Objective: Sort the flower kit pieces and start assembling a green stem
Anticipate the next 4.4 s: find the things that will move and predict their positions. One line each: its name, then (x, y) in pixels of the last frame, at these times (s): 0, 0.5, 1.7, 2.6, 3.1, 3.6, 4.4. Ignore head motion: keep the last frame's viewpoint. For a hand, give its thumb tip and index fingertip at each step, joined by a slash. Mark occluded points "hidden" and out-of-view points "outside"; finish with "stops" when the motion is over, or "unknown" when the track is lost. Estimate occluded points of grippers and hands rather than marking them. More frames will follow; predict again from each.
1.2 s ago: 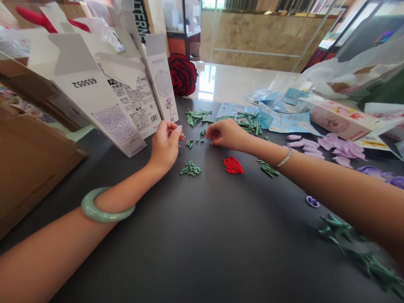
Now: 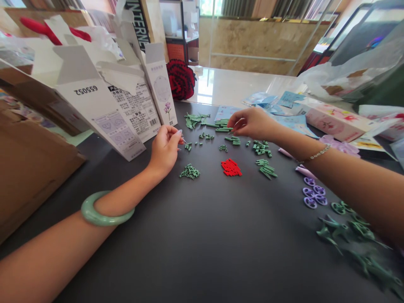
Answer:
cluster of short green cylinders: (188, 147) (188, 147) (188, 147) hidden hidden hidden (171, 126)
left hand: (180, 133)/(177, 135) (180, 133)/(177, 134) (173, 131)/(168, 132) (171, 131)/(167, 134) stops
right hand: (235, 135)/(229, 131) (230, 144)/(226, 139) (205, 143)/(188, 138) (185, 148)/(183, 150) (176, 135)/(174, 139) (169, 131)/(169, 135) (175, 131)/(172, 137)

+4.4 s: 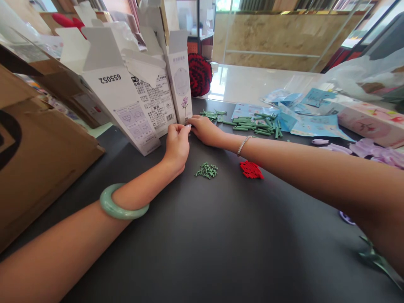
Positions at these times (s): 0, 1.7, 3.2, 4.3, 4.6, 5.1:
cluster of tiny green rings: hidden hidden hidden (242, 154) (237, 152) (228, 149)
left hand: (187, 127)/(185, 131) (182, 124)/(176, 125) (184, 127)/(178, 127) (187, 130)/(180, 128) stops
right hand: (191, 128)/(188, 133) (180, 144)/(176, 145) (232, 148)/(238, 143) (235, 146)/(234, 148) (229, 144)/(227, 146) (218, 145)/(216, 146)

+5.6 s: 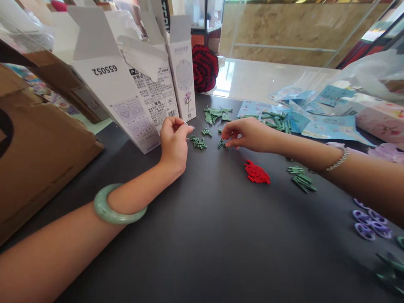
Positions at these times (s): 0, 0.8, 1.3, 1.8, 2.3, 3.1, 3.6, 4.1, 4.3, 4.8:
pile of red pieces: (257, 173) (257, 173) (257, 173) (245, 164) hidden hidden (248, 151) stops
right hand: (226, 146)/(223, 142) (220, 150)/(213, 146) (243, 162)/(241, 149) (234, 165)/(233, 148) (236, 154)/(228, 146) (236, 148)/(233, 152) (253, 135)/(253, 135) (260, 146)/(253, 140) (256, 142)/(250, 140) (308, 147)/(299, 143)

